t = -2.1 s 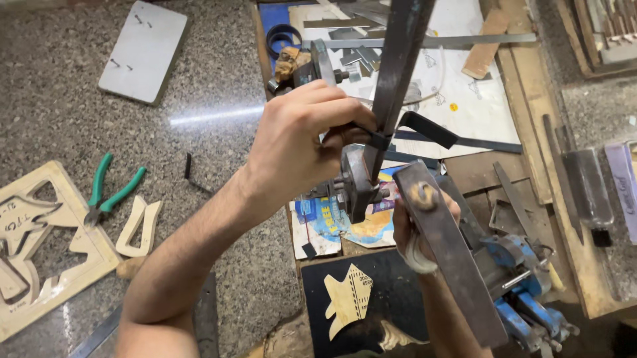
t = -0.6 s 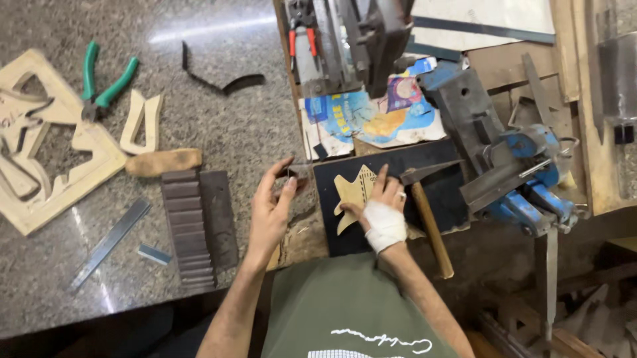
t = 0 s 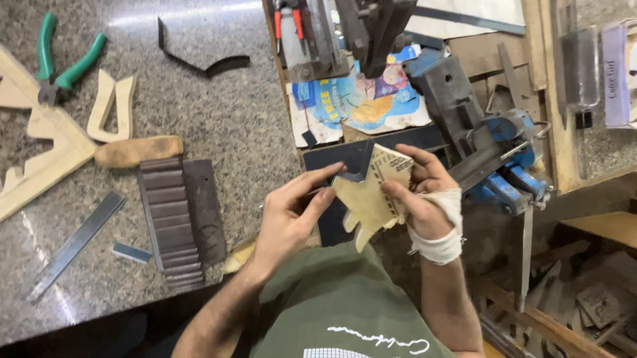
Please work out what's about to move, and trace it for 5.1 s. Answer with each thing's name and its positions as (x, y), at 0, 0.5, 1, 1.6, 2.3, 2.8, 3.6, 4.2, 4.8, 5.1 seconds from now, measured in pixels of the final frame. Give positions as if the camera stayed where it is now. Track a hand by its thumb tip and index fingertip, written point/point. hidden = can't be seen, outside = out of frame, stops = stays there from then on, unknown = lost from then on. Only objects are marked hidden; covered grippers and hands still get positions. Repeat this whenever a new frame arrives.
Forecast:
bent blue steel strip: (355, 176) (358, 185) (370, 191) (374, 193) (401, 208) (419, 213) (382, 158) (440, 94) (431, 92) (425, 91)
fish-shaped plywood template: (373, 194) (382, 198) (388, 205) (391, 208) (417, 217) (429, 220) (372, 197) stops
long steel lever of the blue bending machine: (527, 257) (527, 257) (527, 257) (527, 257) (527, 257) (527, 257) (527, 257) (473, 239) (467, 254) (456, 247)
left hand: (333, 193)/(338, 166) (342, 204)/(346, 176) (350, 214)/(358, 188) (355, 217)/(368, 195) (384, 229)/(392, 203) (408, 232)/(412, 210) (383, 152)/(382, 141) (445, 94)/(446, 85) (431, 94)/(434, 87) (428, 94)/(427, 90)
right hand: (385, 185)/(399, 145) (396, 189)/(415, 148) (401, 189)/(418, 150) (399, 192)/(413, 155) (423, 200)/(433, 165) (434, 202)/(444, 168) (410, 193)/(413, 174) (488, 281)/(493, 281) (501, 302)/(505, 293) (483, 286)/(488, 285)

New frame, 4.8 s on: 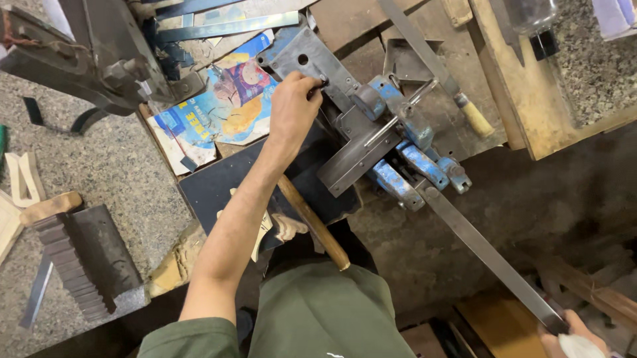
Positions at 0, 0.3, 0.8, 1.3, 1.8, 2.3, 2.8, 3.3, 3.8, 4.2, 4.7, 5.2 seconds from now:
bent blue steel strip: (318, 87) (317, 86) (326, 80) (319, 81) (262, 193) (176, 206) (170, 225) (163, 254) (167, 264) (178, 262) stops
fish-shaped plywood template: (262, 227) (262, 227) (262, 227) (262, 227) (262, 227) (251, 222) (251, 218) (233, 233) (243, 239) (249, 240) (253, 239) (255, 239)
long steel lever of the blue bending machine: (490, 256) (472, 247) (481, 252) (485, 252) (459, 276) stops
left hand: (319, 90)/(321, 79) (320, 89)/(321, 84) (324, 88)/(328, 79) (315, 85)/(321, 75) (260, 186)/(255, 177) (182, 228)/(180, 204) (165, 243)/(167, 218) (159, 275)/(159, 244) (163, 288)/(161, 259) (178, 291)/(176, 261) (182, 291)/(181, 261) (184, 296)/(184, 258)
right hand: (535, 323)/(547, 311) (507, 300)/(519, 298) (507, 303)/(522, 302) (516, 310)/(531, 304) (330, 269)/(351, 225) (246, 233)/(257, 195) (241, 228)/(253, 189) (219, 236)/(222, 192) (230, 243)/(237, 198) (238, 239)/(243, 201) (243, 237)/(248, 200) (245, 236)/(251, 200)

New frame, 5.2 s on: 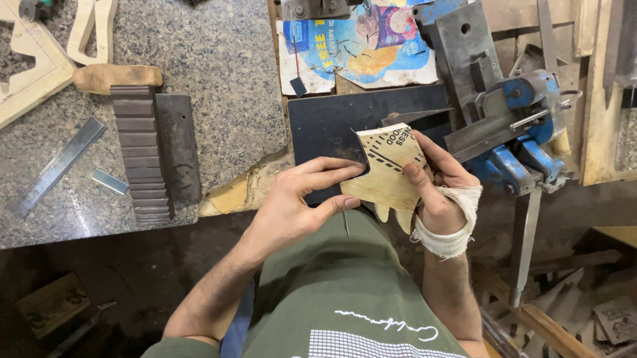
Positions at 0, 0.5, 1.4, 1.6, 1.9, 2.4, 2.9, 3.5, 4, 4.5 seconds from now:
bent blue steel strip: (362, 169) (306, 158) (255, 90) outside outside outside outside outside outside (260, 110)
fish-shaped plywood template: (386, 176) (350, 165) (344, 162) (344, 162) (344, 162) (344, 162) (344, 162) (344, 162) (344, 162) (331, 159)
hammer with wooden handle: (401, 118) (401, 118) (404, 169) (426, 154) (476, 89) outside outside outside (415, 149) (405, 127)
left hand: (357, 204)/(362, 168) (304, 165)/(305, 154) (248, 100)/(248, 75) outside outside outside outside outside outside (255, 104)/(264, 99)
right hand: (406, 166)/(417, 134) (363, 155)/(368, 134) (411, 176)/(418, 161) (405, 159)/(418, 143) (425, 119)/(429, 116) outside outside outside (404, 125)/(408, 110) (316, 168)/(357, 137)

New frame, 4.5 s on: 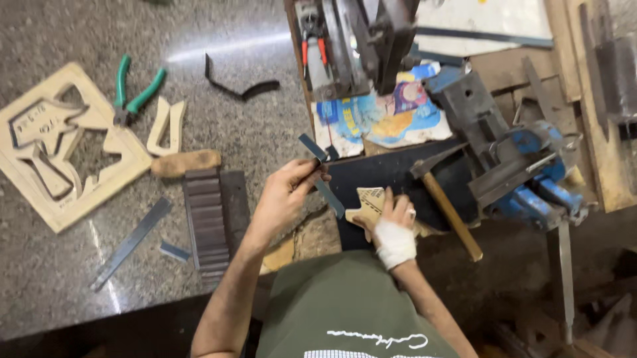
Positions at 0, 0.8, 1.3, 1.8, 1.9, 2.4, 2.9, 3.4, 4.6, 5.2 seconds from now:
bent blue steel strip: (320, 177) (345, 215) (396, 217) (430, 231) (430, 224) (400, 181) (299, 172) (364, 177) (403, 197) (411, 202)
fish-shaped plywood template: (368, 211) (386, 214) (426, 214) (443, 221) (455, 215) (384, 217) (334, 217) (400, 195) (428, 229) (438, 231)
left hand: (317, 173)/(323, 168) (337, 225)/(344, 205) (396, 249)/(409, 208) (441, 238)/(447, 204) (445, 227)/(444, 193) (404, 174)/(402, 163) (302, 172)/(293, 153) (365, 196)/(351, 176) (398, 223)/(393, 199) (409, 222)/(409, 193)
right hand: (356, 220)/(391, 189) (397, 213)/(411, 179) (446, 207)/(457, 177) (467, 207)/(460, 190) (497, 218)/(460, 190) (427, 218)/(422, 201) (340, 219)/(311, 209) (416, 195)/(423, 167) (454, 226)/(462, 193) (461, 230)/(470, 198)

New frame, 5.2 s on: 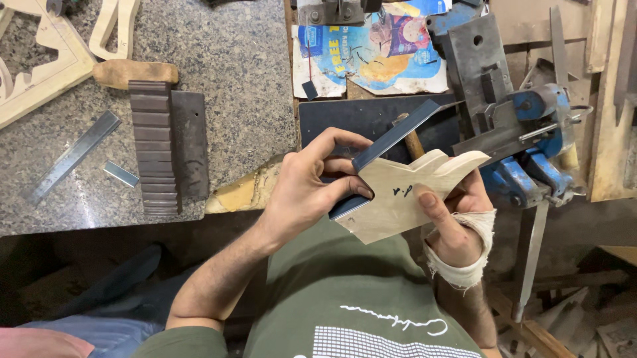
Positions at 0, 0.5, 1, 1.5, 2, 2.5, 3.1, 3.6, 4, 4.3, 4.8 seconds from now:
bent blue steel strip: (368, 156) (371, 170) (349, 173) (350, 179) (356, 181) (355, 179) (360, 182) (408, 210) (426, 232) (426, 233) hidden
fish-shaped plywood template: (400, 194) (405, 190) (419, 167) (414, 162) (417, 161) (413, 158) (418, 162) (448, 181) (460, 196) (457, 197) (386, 168)
left hand: (362, 178)/(367, 145) (375, 201)/(399, 156) (363, 193)/(370, 161) (365, 188)/(365, 161) (355, 189)/(371, 160) (361, 197)/(365, 149) (365, 183)/(376, 161) (379, 208)/(399, 197) (389, 241)/(423, 229) (387, 242)/(423, 233) (339, 206)/(369, 198)
right hand: (422, 195)/(442, 162) (425, 183)/(434, 142) (372, 206)/(492, 113) (370, 212)/(448, 119) (393, 201)/(432, 116) (390, 193)/(423, 122) (402, 195)/(434, 120) (444, 216)/(453, 136) (461, 226)/(460, 148) (456, 225)/(451, 148) (393, 190)/(371, 134)

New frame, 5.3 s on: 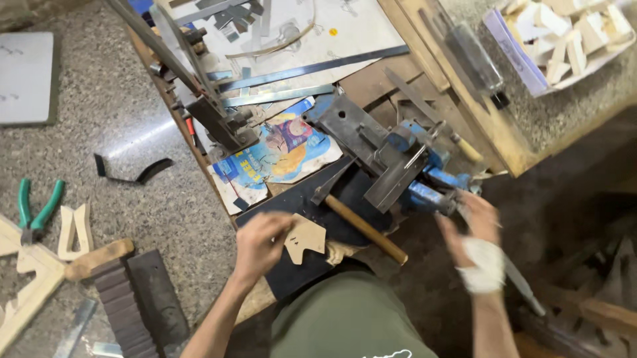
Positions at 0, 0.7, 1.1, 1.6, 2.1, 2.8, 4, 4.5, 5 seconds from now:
bent blue steel strip: hidden (352, 132) (354, 135) hidden hidden (374, 106) (215, 225) (265, 238) (288, 234)
fish-shaped plywood template: (304, 238) (304, 238) (304, 238) (304, 238) (304, 238) (304, 238) (286, 235) (301, 217) (298, 219)
long steel lever of the blue bending machine: (513, 273) (487, 267) (468, 268) (463, 262) (467, 257) (476, 257) (438, 279) stops
left hand: (290, 228)/(295, 221) (348, 139)/(354, 130) (350, 140)/(355, 132) (349, 137)/(355, 128) (352, 135)/(359, 124) (366, 123)/(372, 116) (210, 247)/(210, 233) (256, 251)/(257, 237) (283, 264)/(278, 247)
right hand: (441, 219)/(460, 196) (532, 310)/(529, 301) (499, 304)/(511, 299) (503, 301)/(513, 296) (503, 298)/(512, 291) (503, 297)/(515, 288) (297, 262)/(282, 214) (301, 262)/(316, 186) (286, 274)/(323, 179)

